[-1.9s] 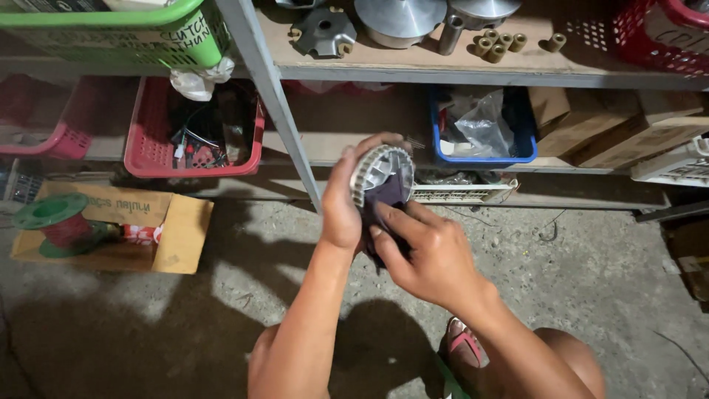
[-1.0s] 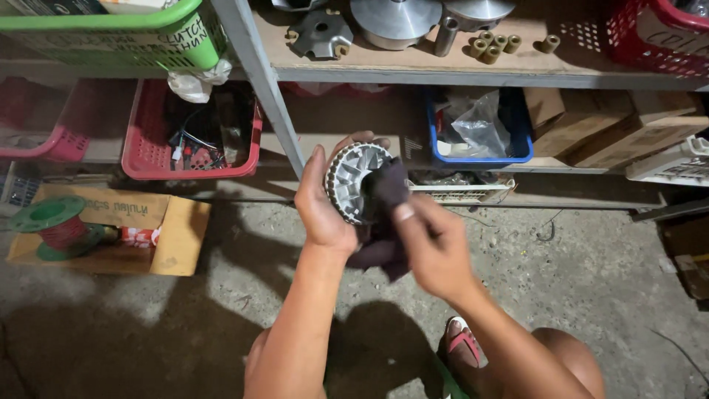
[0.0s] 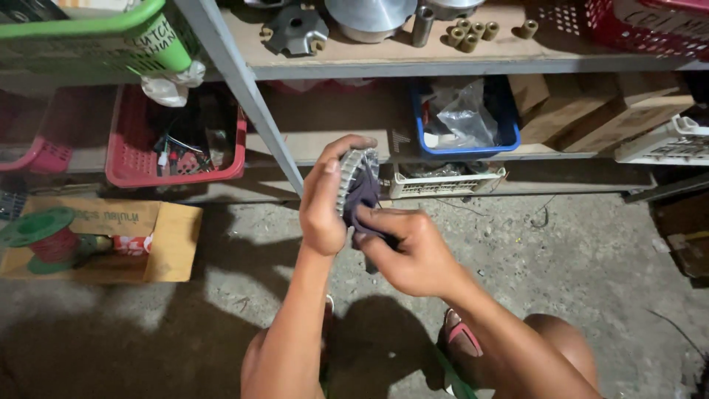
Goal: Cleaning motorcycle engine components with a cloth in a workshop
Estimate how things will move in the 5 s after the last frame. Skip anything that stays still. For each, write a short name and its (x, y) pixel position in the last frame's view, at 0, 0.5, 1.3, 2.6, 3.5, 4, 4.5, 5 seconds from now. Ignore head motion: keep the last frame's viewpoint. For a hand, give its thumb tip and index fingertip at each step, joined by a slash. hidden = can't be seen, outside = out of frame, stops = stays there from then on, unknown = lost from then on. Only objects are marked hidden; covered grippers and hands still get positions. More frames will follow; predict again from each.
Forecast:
round silver variator pulley: (359, 184) (348, 178) (346, 177) (382, 191) (388, 200) (363, 190) (373, 188) (369, 189)
dark purple cloth: (366, 208) (374, 219) (368, 225) (385, 211) (386, 222) (410, 248) (382, 227) (393, 237)
left hand: (335, 164)/(369, 142) (302, 165)/(349, 129) (307, 169)/(329, 135) (357, 175)/(385, 144) (375, 178)/(401, 163) (320, 168)/(371, 143) (350, 196)/(377, 133) (331, 166)/(380, 141)
right hand: (366, 246)/(344, 220) (380, 223)/(362, 211) (367, 234)/(356, 205) (381, 246)/(371, 210) (386, 246)/(372, 220) (446, 213)/(429, 206) (381, 253)/(371, 222) (413, 224)/(403, 198)

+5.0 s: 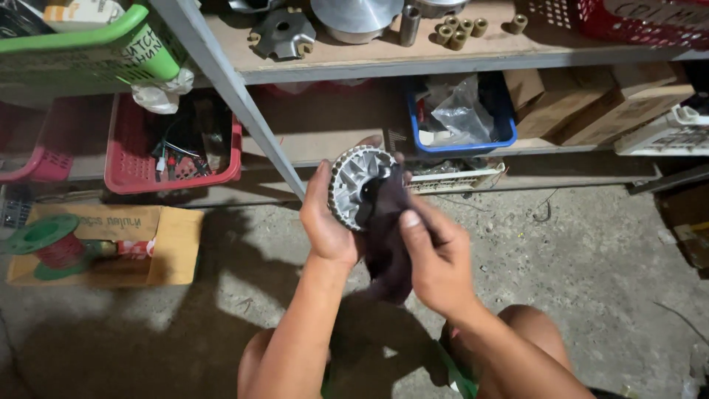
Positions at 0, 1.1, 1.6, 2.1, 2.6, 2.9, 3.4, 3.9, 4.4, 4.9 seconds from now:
round silver variator pulley: (363, 187) (370, 197) (342, 193) (340, 190) (348, 190) (358, 191) (362, 193) stops
dark purple cloth: (389, 235) (385, 241) (434, 204) (404, 244) (395, 240) (389, 245) (384, 238) (405, 237) (403, 226) (366, 217)
left hand: (325, 165)/(373, 139) (342, 179)/(377, 148) (290, 179)/(346, 135) (276, 168)/(341, 137) (297, 194)/(345, 135) (320, 200)/(355, 139) (328, 205)/(363, 145) (336, 197)/(366, 142) (330, 183)/(363, 140) (338, 187)/(363, 144)
right hand: (408, 222)/(398, 196) (390, 225)/(381, 216) (479, 182)/(463, 177) (440, 203)/(429, 200) (412, 221)/(402, 219) (405, 218)/(397, 211) (364, 240)/(368, 228) (427, 206)/(429, 207) (423, 196)/(423, 201) (362, 228)/(359, 200)

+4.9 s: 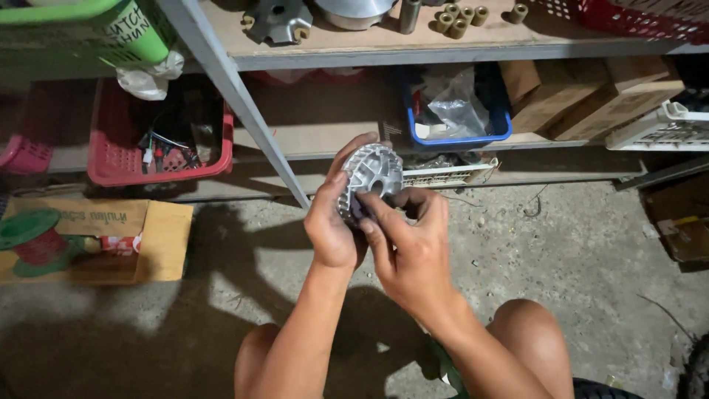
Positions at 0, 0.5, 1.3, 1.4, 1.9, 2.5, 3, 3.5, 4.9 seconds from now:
round silver variator pulley: (369, 184) (364, 184) (388, 197) (386, 195) (389, 187) (357, 191) (370, 195) (365, 198) (357, 185)
dark purple cloth: (368, 211) (418, 219) (402, 223) (386, 221) (391, 205) (408, 216) (388, 218) (396, 249) (390, 241)
left hand: (340, 179)/(365, 136) (331, 168)/(360, 130) (363, 190)/(401, 155) (366, 188)/(395, 155) (380, 184)/(397, 148) (307, 163)/(357, 133) (334, 172)/(375, 143) (343, 172)/(374, 146) (307, 168)/(353, 126)
right hand: (363, 222)/(361, 193) (452, 186)/(425, 184) (375, 247)/(366, 226) (366, 241)/(365, 212) (374, 227)/(374, 214) (420, 197)/(414, 187) (389, 211)/(385, 192) (391, 231)/(379, 197) (412, 219)/(400, 205)

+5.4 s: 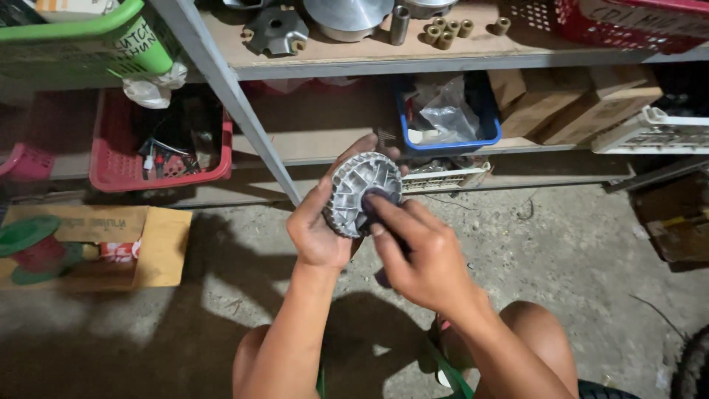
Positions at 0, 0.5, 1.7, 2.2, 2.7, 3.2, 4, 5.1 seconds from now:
round silver variator pulley: (363, 194) (363, 192) (392, 198) (353, 202) (389, 231) (350, 209) (375, 203) (421, 197)
dark purple cloth: (379, 216) (376, 265) (402, 266) (404, 246) (418, 219) (406, 234) (393, 225) (400, 254)
left hand: (325, 184)/(369, 136) (363, 212)/(372, 146) (438, 231)/(383, 140) (337, 187)/(351, 140) (388, 259)/(423, 197) (330, 209)/(373, 167) (344, 187)/(385, 147) (377, 220)/(363, 139)
right hand: (373, 230)/(368, 201) (371, 242)/(360, 200) (440, 206)/(389, 195) (417, 223)/(390, 195) (423, 195)/(430, 181) (417, 242)/(426, 244) (377, 264)/(375, 246) (509, 210)/(418, 210)

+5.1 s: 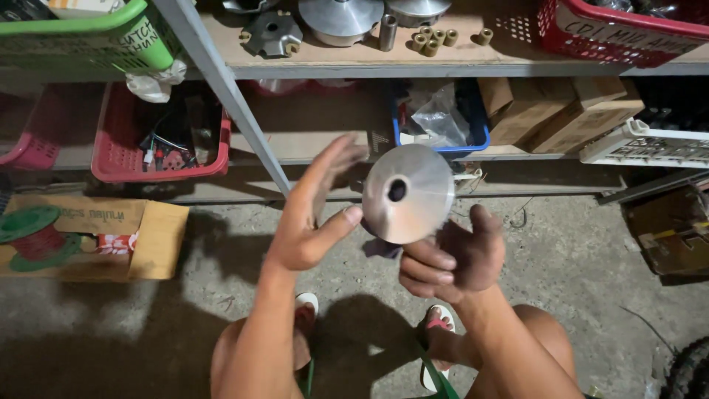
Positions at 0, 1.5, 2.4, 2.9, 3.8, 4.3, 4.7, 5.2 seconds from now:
round silver variator pulley: (407, 194) (322, 185) (343, 183) (353, 186) (395, 191) (384, 204) (383, 197) (375, 195)
dark purple cloth: (384, 247) (380, 237) (378, 207) (396, 201) (412, 226) (410, 214) (408, 226) (408, 227)
left hand: (363, 213)/(352, 137) (259, 160)/(324, 131) (299, 171)/(344, 133) (312, 181)/(355, 135) (411, 218)/(382, 140) (369, 177)/(386, 160) (370, 173)/(377, 153) (388, 189)/(364, 155)
right hand: (488, 209)/(403, 206) (392, 227)/(401, 232) (361, 251)/(375, 262) (400, 254)/(379, 221) (409, 230)/(407, 222) (412, 221)/(407, 226) (400, 222)/(400, 212) (406, 212)/(403, 223)

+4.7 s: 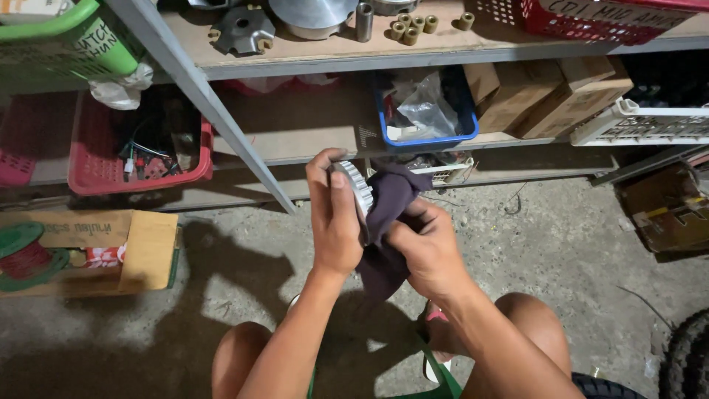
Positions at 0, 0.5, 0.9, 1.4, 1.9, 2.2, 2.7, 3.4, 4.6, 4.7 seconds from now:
round silver variator pulley: (356, 197) (346, 196) (344, 192) (366, 183) (366, 183) (367, 181) (365, 178) stops
dark purple cloth: (387, 224) (388, 224) (385, 222) (402, 207) (405, 204) (404, 208) (408, 208) (410, 203) stops
left hand: (339, 173)/(347, 151) (358, 189)/(333, 154) (353, 185)/(332, 149) (375, 178)/(350, 142) (373, 178)/(355, 143) (385, 189)/(348, 143) (384, 186)/(340, 140) (377, 184)/(335, 140) (392, 199)/(335, 144) (391, 201)/(336, 145)
right hand: (378, 220)/(379, 210) (386, 209)/(382, 221) (380, 221)/(377, 219) (401, 215)/(390, 220) (408, 201)/(402, 212) (401, 200)/(402, 213) (404, 195)/(404, 210) (405, 197)/(403, 209) (402, 193)/(402, 201) (401, 196)/(402, 203)

